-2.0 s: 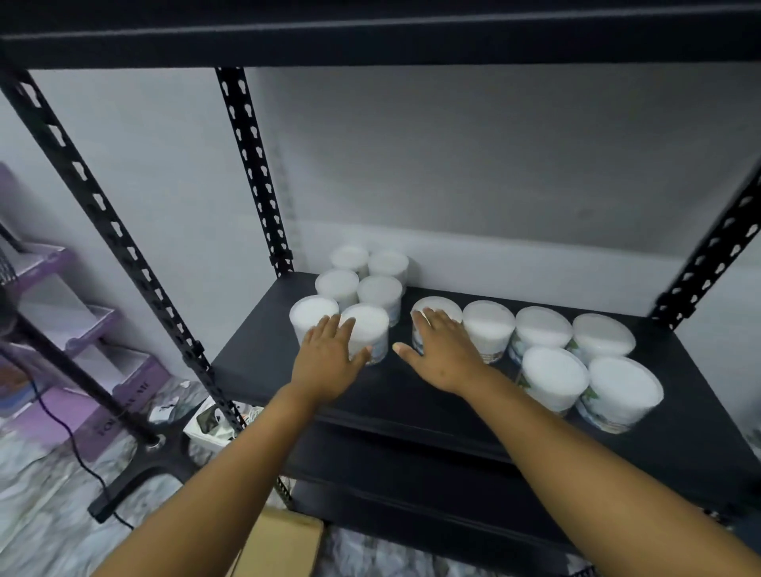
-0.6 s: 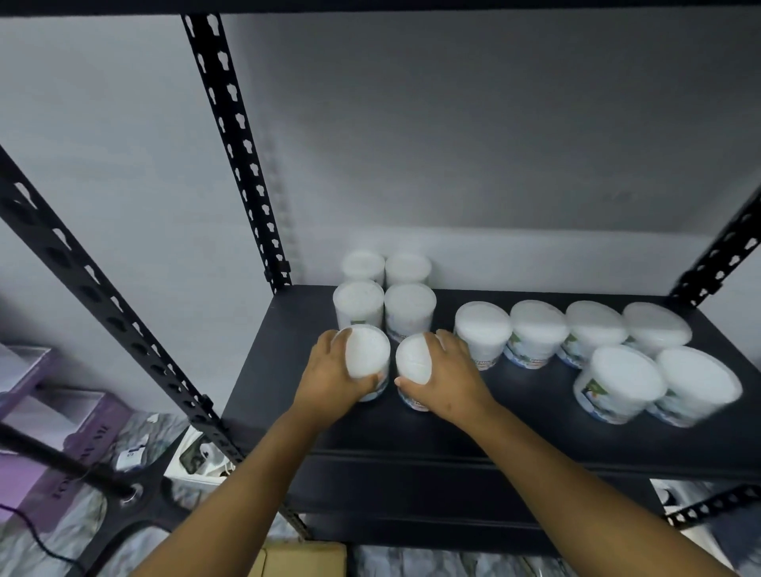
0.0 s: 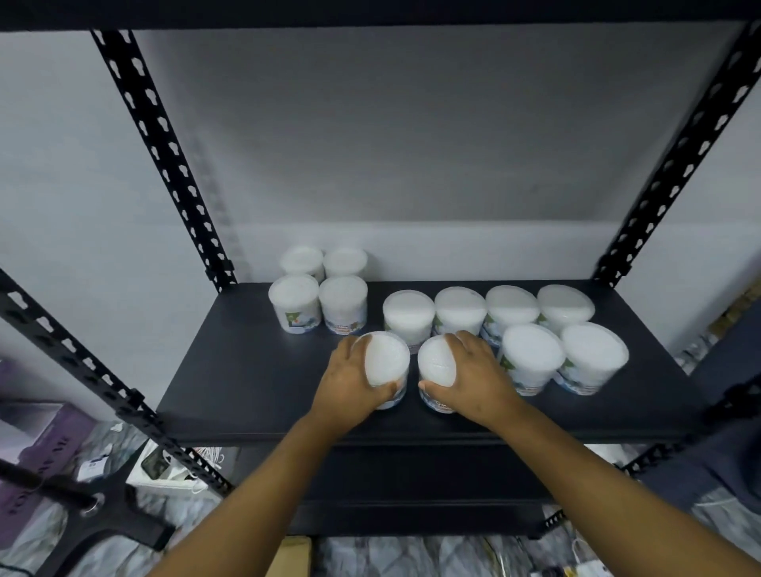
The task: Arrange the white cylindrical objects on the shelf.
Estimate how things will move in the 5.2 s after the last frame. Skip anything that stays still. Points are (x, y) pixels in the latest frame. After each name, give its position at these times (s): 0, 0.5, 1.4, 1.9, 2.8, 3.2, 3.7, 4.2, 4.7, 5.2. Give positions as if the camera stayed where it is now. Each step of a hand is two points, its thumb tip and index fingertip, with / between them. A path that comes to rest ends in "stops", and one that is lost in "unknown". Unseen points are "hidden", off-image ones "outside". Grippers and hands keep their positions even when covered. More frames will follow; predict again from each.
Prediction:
white cylindrical tub: (384, 369) (416, 369) (421, 365) (419, 364) (418, 359) stops
white cylindrical tub: (441, 372) (463, 367) (469, 364) (472, 362) stops
left hand: (396, 381)/(369, 331) (428, 382)/(397, 334) (435, 382)/(401, 331) (427, 384)/(407, 354) (425, 377)/(406, 348) (427, 376)/(407, 345) (424, 378)/(402, 352) (426, 367)/(411, 350) (424, 374)/(411, 346) (412, 371)/(415, 342)
right hand: (420, 382)/(441, 335) (443, 377)/(462, 329) (449, 379)/(466, 328) (480, 384)/(478, 359) (480, 380)/(477, 355) (480, 380)/(476, 353) (477, 378)/(478, 346) (468, 367)/(469, 333) stops

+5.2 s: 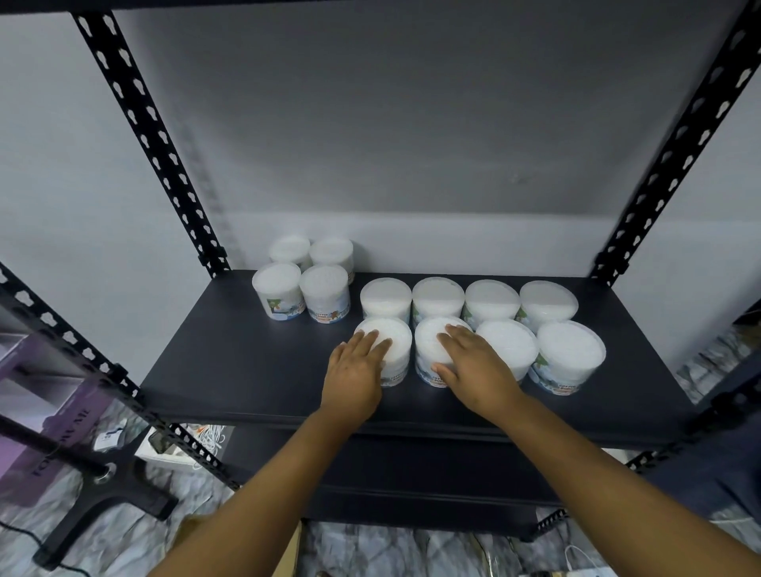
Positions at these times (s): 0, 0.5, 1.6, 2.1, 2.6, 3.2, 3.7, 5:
left hand: (379, 361)/(385, 332) (378, 362)/(387, 335) (383, 358)/(380, 332) (382, 358)/(382, 332) (385, 359)/(381, 329) (360, 326)/(345, 297) (287, 285)/(280, 267) (283, 300)/(273, 266)
right hand: (433, 362)/(439, 329) (433, 360)/(438, 328) (436, 360)/(433, 327) (438, 361)/(434, 327) (434, 362)/(435, 325) (394, 328)/(408, 295) (319, 288)/(339, 261) (296, 303)/(323, 267)

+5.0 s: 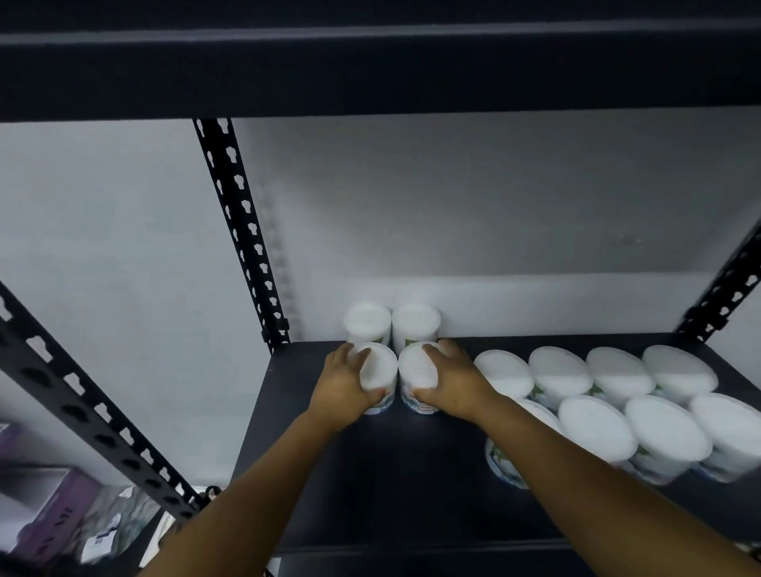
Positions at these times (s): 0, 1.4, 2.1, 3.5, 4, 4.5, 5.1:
white cylindrical tub: (375, 376) (388, 463) (390, 460) (394, 452) stops
white cylindrical tub: (420, 376) (451, 457) (453, 454) stops
left hand: (387, 386)/(366, 345) (407, 493)/(378, 430) (400, 488)/(387, 450) (405, 484)/(390, 439) (410, 477)/(394, 435) (411, 481)/(392, 429) (403, 477)/(397, 433)
right hand: (408, 391)/(425, 343) (445, 489)/(457, 418) (464, 502)/(455, 464) (464, 481)/(455, 442) (452, 470)/(454, 426) (451, 472)/(453, 428) (454, 480)/(454, 433)

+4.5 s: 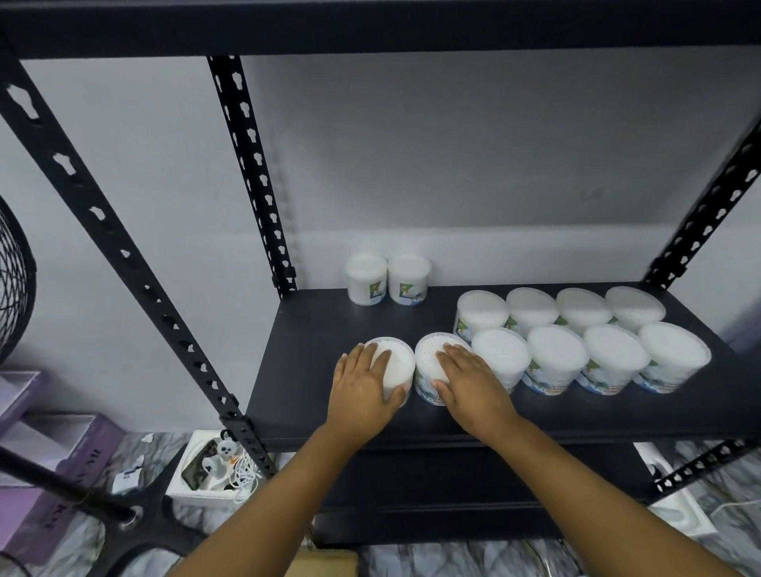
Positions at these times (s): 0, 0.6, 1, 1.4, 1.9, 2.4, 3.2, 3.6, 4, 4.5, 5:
left hand: (402, 383)/(387, 347) (395, 381)/(391, 350) (394, 383)/(391, 356) (391, 386)/(391, 361) (395, 380)/(387, 352) (404, 373)/(389, 341) (396, 308)/(375, 284) (383, 280)/(368, 261) (386, 279)/(365, 257) (383, 281)/(363, 254) (379, 284)/(360, 258)
right hand: (435, 377)/(437, 346) (437, 384)/(438, 349) (438, 381)/(438, 347) (438, 382)/(439, 347) (438, 383)/(439, 351) (433, 380)/(441, 343) (426, 309)/(438, 281) (404, 281)/(416, 256) (399, 280)/(415, 256) (391, 278)/(413, 253) (397, 284)/(417, 259)

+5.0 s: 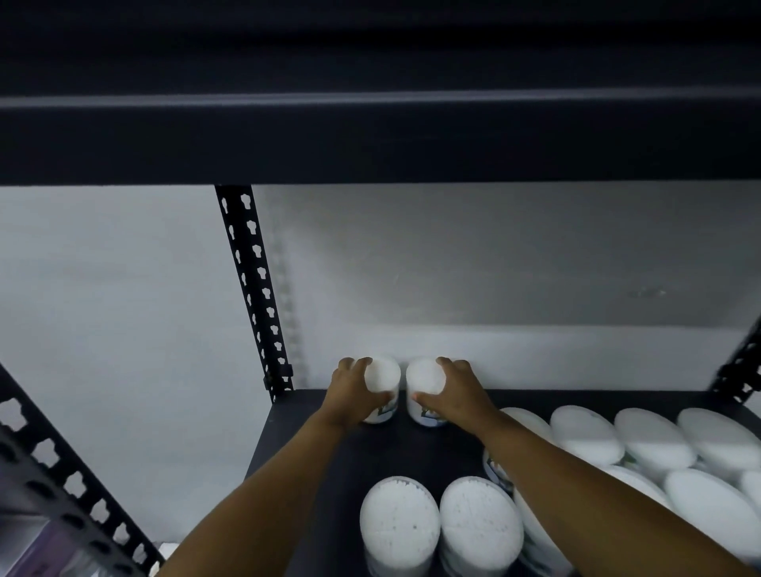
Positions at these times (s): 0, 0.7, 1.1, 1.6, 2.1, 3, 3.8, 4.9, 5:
white cylindrical tub: (379, 389) (382, 428) (384, 443) (388, 448) (390, 448) (395, 449) stops
white cylindrical tub: (427, 391) (433, 427) (440, 445) (446, 447) (446, 446) (453, 449) stops
left hand: (390, 394)/(368, 358) (395, 443)/(369, 394) (401, 463)/(372, 413) (400, 458)/(377, 413) (400, 458)/(382, 420) (413, 460)/(394, 417) (415, 459)/(393, 415) (412, 461)/(389, 415) (409, 464)/(391, 417)
right hand: (412, 396)/(436, 362) (419, 440)/(447, 388) (415, 460)/(458, 420) (463, 454)/(464, 426) (460, 462)/(446, 436) (446, 461)/(455, 426) stops

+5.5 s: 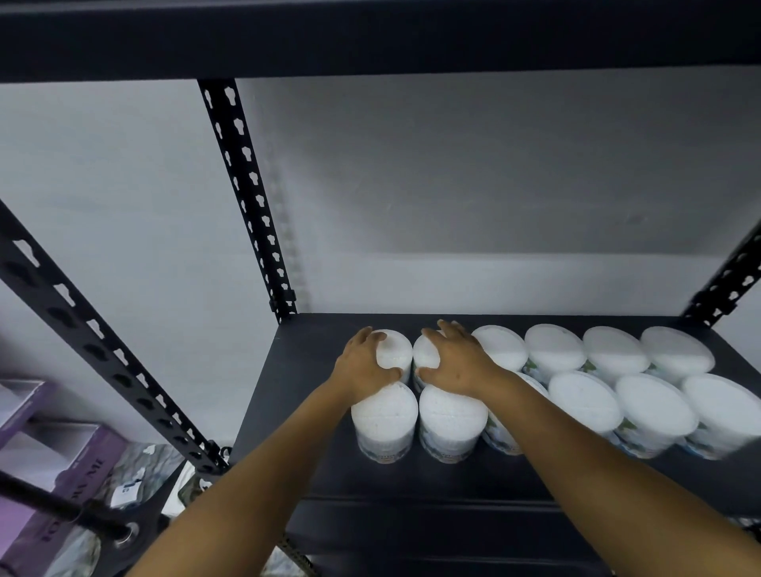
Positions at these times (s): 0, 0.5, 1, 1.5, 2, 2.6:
left hand: (399, 370)/(382, 331) (398, 370)/(382, 332) (416, 437)/(386, 372) (411, 431)/(382, 374) (408, 431)/(383, 373) (413, 426)/(387, 368)
right hand: (418, 369)/(424, 326) (420, 372)/(426, 331) (424, 438)/(439, 374) (436, 434)/(443, 379) stops

